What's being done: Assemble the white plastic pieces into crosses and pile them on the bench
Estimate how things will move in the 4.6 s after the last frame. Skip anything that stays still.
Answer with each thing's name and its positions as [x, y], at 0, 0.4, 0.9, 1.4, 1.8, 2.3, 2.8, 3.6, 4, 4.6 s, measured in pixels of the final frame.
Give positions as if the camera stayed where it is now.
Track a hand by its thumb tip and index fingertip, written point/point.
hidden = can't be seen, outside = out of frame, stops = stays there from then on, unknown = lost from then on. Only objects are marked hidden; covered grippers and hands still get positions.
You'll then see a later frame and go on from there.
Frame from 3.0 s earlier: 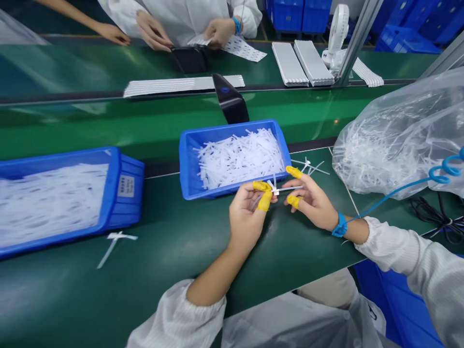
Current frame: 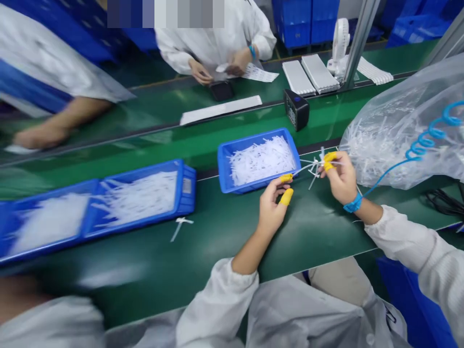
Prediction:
white plastic cross: [318, 164] [326, 152] hidden hidden hidden hidden hidden hidden hidden hidden
white plastic cross: [180, 221] [216, 218] [259, 215] [319, 200] [319, 211] [326, 220] [297, 195] [249, 154] stops
left hand: [289, 191]/[289, 181] [209, 221]/[203, 209] [262, 219]/[263, 215] [323, 204]/[319, 203] [322, 221]/[325, 213] [324, 221]/[329, 215] [326, 215]/[332, 210] [248, 153]/[245, 153] [249, 153]/[245, 151] [251, 155]/[246, 155]
right hand: [323, 164]/[324, 162] [329, 154]/[328, 150] [329, 164]/[322, 164] [322, 168]/[314, 164] [279, 166]/[267, 165] [274, 165]/[271, 166] [270, 163]/[269, 164] [254, 153]/[253, 147] [252, 155]/[249, 139] [251, 156]/[247, 140]

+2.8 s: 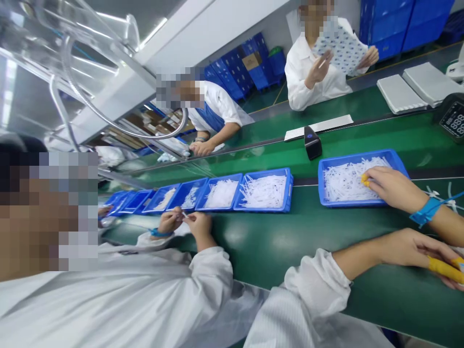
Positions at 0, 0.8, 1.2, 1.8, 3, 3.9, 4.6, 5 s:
white plastic cross: [422, 229] [373, 169] [376, 169] [376, 170] stops
left hand: [453, 269]/[458, 263] [359, 171]/[349, 170] [361, 172]/[350, 169] [361, 173]/[350, 172] stops
right hand: [367, 182]/[363, 183] [363, 172]/[360, 166] [363, 174]/[357, 158] [363, 175]/[357, 159] [363, 179]/[361, 164] [362, 179]/[367, 167] stops

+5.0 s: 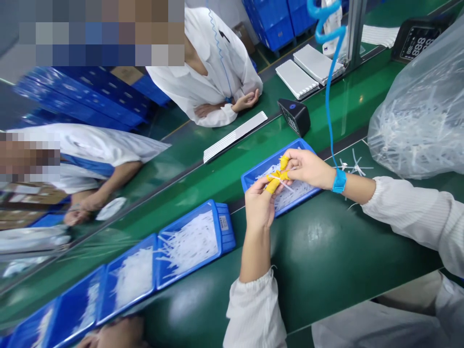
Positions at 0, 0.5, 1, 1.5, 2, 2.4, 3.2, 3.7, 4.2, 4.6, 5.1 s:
left hand: [280, 180]/[274, 178] [277, 177]/[269, 171] [280, 178]/[273, 175] [272, 174]/[272, 174] [281, 177]/[274, 173] [280, 178]/[273, 172] [280, 181]/[275, 183] [278, 178]/[272, 175] [275, 175]/[273, 175] [282, 178]/[273, 176] [279, 177]/[272, 172]

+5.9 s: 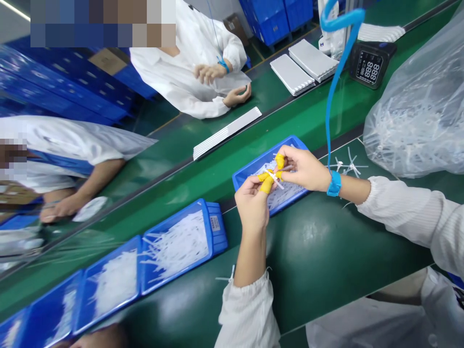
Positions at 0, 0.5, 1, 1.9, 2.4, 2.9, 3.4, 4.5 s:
left hand: [276, 178]/[267, 179] [281, 181]/[270, 180] [273, 177]/[260, 176] [273, 177]/[266, 171] [277, 180]/[270, 180] [276, 179]/[273, 179] [266, 173]/[260, 170] [276, 177]/[268, 172]
right hand: [278, 176]/[280, 168] [280, 179]/[280, 171] [275, 176]/[272, 169] [276, 176]/[273, 166] [278, 178]/[278, 167] [278, 178]/[278, 168] [277, 173]/[272, 159] [278, 178]/[274, 165]

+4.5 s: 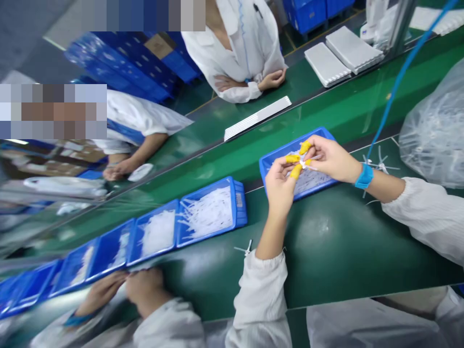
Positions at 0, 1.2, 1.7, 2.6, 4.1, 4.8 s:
thin white plastic strip: hidden hidden [279, 162] [297, 158] [299, 158] hidden
left hand: [302, 165]/[295, 160] [212, 198]/[213, 194] [286, 161]/[284, 156] [297, 164]/[290, 160] [297, 166]/[285, 161] [296, 166]/[285, 164]
right hand: [304, 167]/[302, 154] [301, 163]/[299, 163] [298, 161]/[298, 159] [296, 164]/[295, 159] [300, 165]/[296, 160] [303, 167]/[298, 164]

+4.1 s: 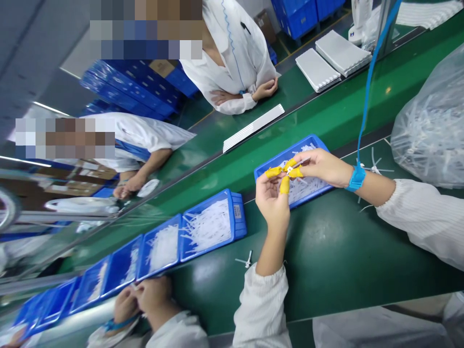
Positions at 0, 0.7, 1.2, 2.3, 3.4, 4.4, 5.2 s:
right hand: [290, 176]/[286, 171] [294, 177]/[290, 174] [295, 177]/[297, 180] [292, 176]/[290, 174] [289, 171]/[291, 170] [296, 177]/[292, 174] [294, 178]/[292, 175]

